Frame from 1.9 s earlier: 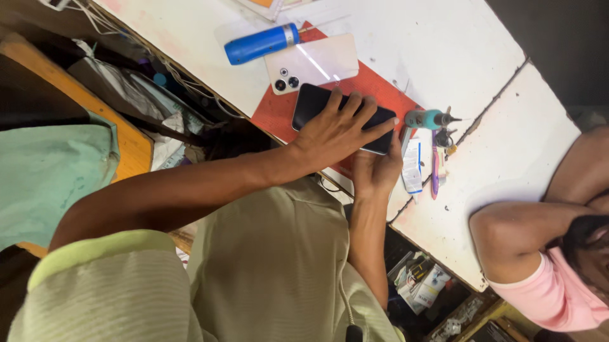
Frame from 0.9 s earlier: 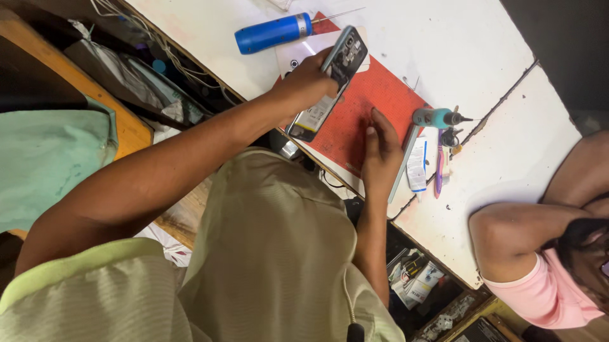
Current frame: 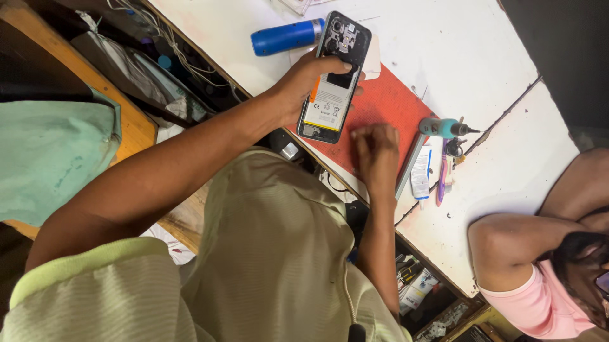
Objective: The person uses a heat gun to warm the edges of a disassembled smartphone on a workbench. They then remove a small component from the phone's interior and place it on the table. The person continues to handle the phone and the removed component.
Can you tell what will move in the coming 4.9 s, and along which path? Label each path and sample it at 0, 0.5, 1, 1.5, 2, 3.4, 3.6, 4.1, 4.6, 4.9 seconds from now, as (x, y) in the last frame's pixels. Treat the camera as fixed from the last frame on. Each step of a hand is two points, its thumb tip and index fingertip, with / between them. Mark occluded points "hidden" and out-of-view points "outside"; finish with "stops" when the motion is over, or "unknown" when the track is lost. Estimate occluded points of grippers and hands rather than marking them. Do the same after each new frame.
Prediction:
smartphone with back cover removed: (334, 78) (351, 92) (375, 124) (367, 134) (405, 168) (400, 180) (400, 179) (404, 168) stops
left hand: (345, 67)/(355, 60) (337, 40)/(376, 64) (386, 86)/(400, 59) (368, 65)/(379, 85) (380, 90)/(405, 104) (403, 127)/(419, 129) (400, 123)/(417, 128) (412, 143)/(434, 117) (416, 151)/(437, 128) (414, 149)/(436, 128)
right hand: (356, 136)/(359, 137) (375, 133)/(372, 120) (365, 160)/(375, 139) (364, 167)/(381, 147) (369, 197)/(413, 160) (415, 214)/(380, 171) (413, 211)/(380, 169) (380, 197)/(401, 166) (371, 189)/(414, 167) (372, 189)/(415, 166)

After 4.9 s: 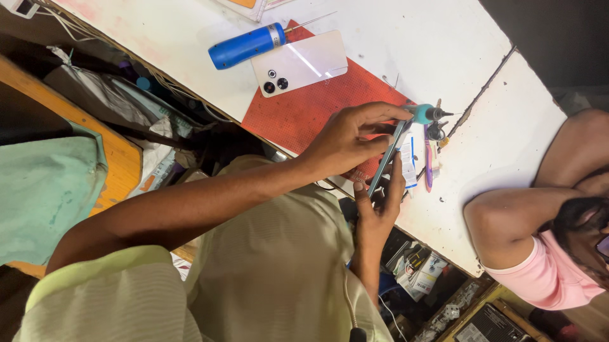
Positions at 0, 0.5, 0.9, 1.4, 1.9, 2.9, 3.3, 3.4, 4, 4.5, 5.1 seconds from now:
smartphone with back cover removed: (385, 160) (385, 163) (383, 161) (373, 152) (365, 149) (371, 143) (372, 151) (371, 153) (378, 164) stops
small SIM card tray: hidden hidden hidden hidden hidden (348, 114) (321, 109) (321, 109) hidden hidden hidden
thin bent wire pin: (398, 80) (398, 80) (398, 80) (398, 80) (398, 80) (398, 80) (398, 80) (398, 80) (398, 80) (398, 80) (386, 91)
left hand: (389, 140)/(408, 116) (384, 138)/(401, 116) (380, 134)/(396, 113) (357, 128)/(362, 106) (349, 120)/(351, 109) (336, 103)/(349, 103) (315, 97)/(322, 93) (316, 98)/(320, 92) (372, 78)/(373, 77) (375, 72)/(380, 70) (361, 93)/(360, 88)
right hand: (357, 185)/(397, 156) (350, 188)/(392, 158) (350, 184)/(391, 157) (342, 178)/(380, 149) (337, 178)/(372, 144) (339, 167)/(379, 139) (342, 175)/(380, 147) (343, 176)/(379, 148) (349, 186)/(385, 162) (357, 190)/(386, 167) (356, 189)/(385, 165)

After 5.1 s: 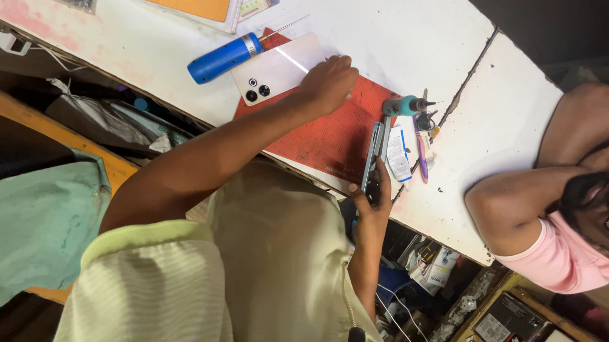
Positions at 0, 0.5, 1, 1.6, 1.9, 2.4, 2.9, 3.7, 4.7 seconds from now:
smartphone with back cover removed: (373, 161) (374, 164) (372, 162) (369, 160) (369, 159) (366, 154) (348, 141) (361, 144) (383, 166)
thin bent wire pin: (369, 86) (361, 96) (357, 92) stops
left hand: (348, 91)/(346, 86) (343, 109)/(344, 109) (305, 102)/(312, 95) (340, 173)/(345, 121) (324, 158)/(322, 103) (324, 169)/(329, 119) (316, 148)/(315, 99) (350, 137)/(354, 98) (368, 146)/(385, 113)
right hand: (350, 187)/(378, 160) (352, 191)/(378, 164) (351, 189)/(378, 163) (349, 187)/(376, 158) (349, 187)/(375, 158) (347, 183)/(373, 153) (326, 167)/(358, 138) (344, 174)/(371, 148) (350, 192)/(392, 161)

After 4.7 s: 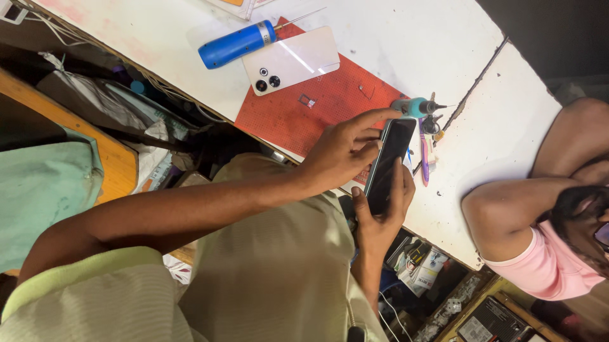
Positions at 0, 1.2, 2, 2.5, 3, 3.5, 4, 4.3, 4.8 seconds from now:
smartphone with back cover removed: (389, 166) (383, 163) (382, 175) (379, 177) (405, 164) (408, 171) (403, 182) (420, 182) (423, 183)
left hand: (376, 145)/(396, 113) (371, 123)/(382, 114) (367, 137)/(385, 121) (373, 135)/(393, 135) (367, 145)/(383, 132) (373, 145)/(387, 140) (369, 162)/(386, 161) (373, 180)/(398, 167) (373, 179)/(399, 166)
right hand: (354, 190)/(397, 161) (346, 188)/(403, 163) (355, 202)/(411, 174) (361, 207)/(414, 171) (415, 182)/(429, 167) (419, 185)/(429, 171) (417, 189)/(428, 167) (433, 190)/(442, 169) (436, 191)/(447, 169)

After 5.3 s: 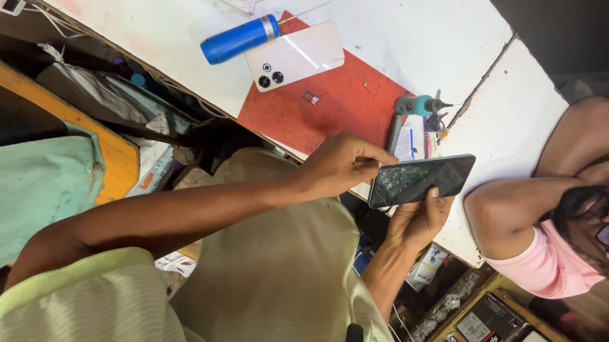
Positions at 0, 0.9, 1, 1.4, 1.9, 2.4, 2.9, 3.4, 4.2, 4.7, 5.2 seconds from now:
smartphone with back cover removed: (422, 181) (379, 193) (380, 195) (385, 196) (385, 194) (386, 193) (384, 164) (390, 180) (375, 125) (374, 112) (379, 113)
left hand: (376, 166)/(395, 159) (403, 159)/(419, 142) (403, 157)/(421, 144) (399, 144)/(407, 141) (383, 151)/(394, 145) (376, 145)/(394, 143) (361, 123)/(372, 123) (358, 147)/(367, 148) (366, 159)/(364, 127) (379, 145)/(363, 116) (377, 139)/(378, 129)
right hand: (433, 188)/(449, 168) (400, 194)/(415, 163) (398, 196)/(413, 161) (404, 189)/(414, 158) (393, 180)/(403, 154) (409, 188)/(408, 164) (424, 167)/(426, 154) (429, 170)/(433, 152) (402, 149)/(398, 124) (361, 175)/(378, 148) (366, 172)/(373, 157)

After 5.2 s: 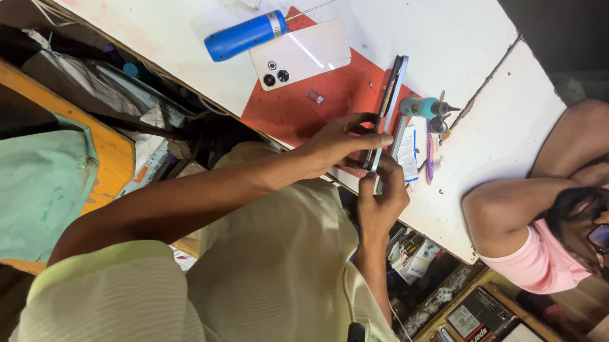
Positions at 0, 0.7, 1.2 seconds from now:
smartphone with back cover removed: (385, 114) (365, 124) (364, 126)
left hand: (383, 141)/(382, 129) (361, 133)/(372, 136) (360, 137)/(369, 136)
right hand: (370, 173)/(378, 158) (359, 180)/(369, 173) (358, 182)/(366, 175)

